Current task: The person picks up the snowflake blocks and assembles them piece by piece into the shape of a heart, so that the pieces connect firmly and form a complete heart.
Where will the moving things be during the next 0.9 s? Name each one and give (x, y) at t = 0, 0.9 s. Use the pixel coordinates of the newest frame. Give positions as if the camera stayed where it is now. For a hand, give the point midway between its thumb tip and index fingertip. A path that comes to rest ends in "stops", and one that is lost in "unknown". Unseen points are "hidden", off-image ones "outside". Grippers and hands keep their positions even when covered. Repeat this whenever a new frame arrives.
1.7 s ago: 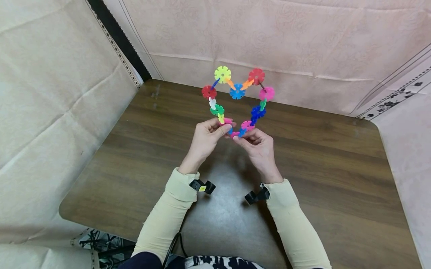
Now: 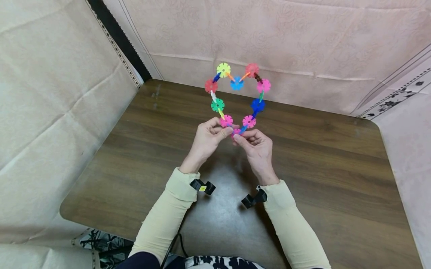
colorful snowflake block heart: (238, 100) (246, 104)

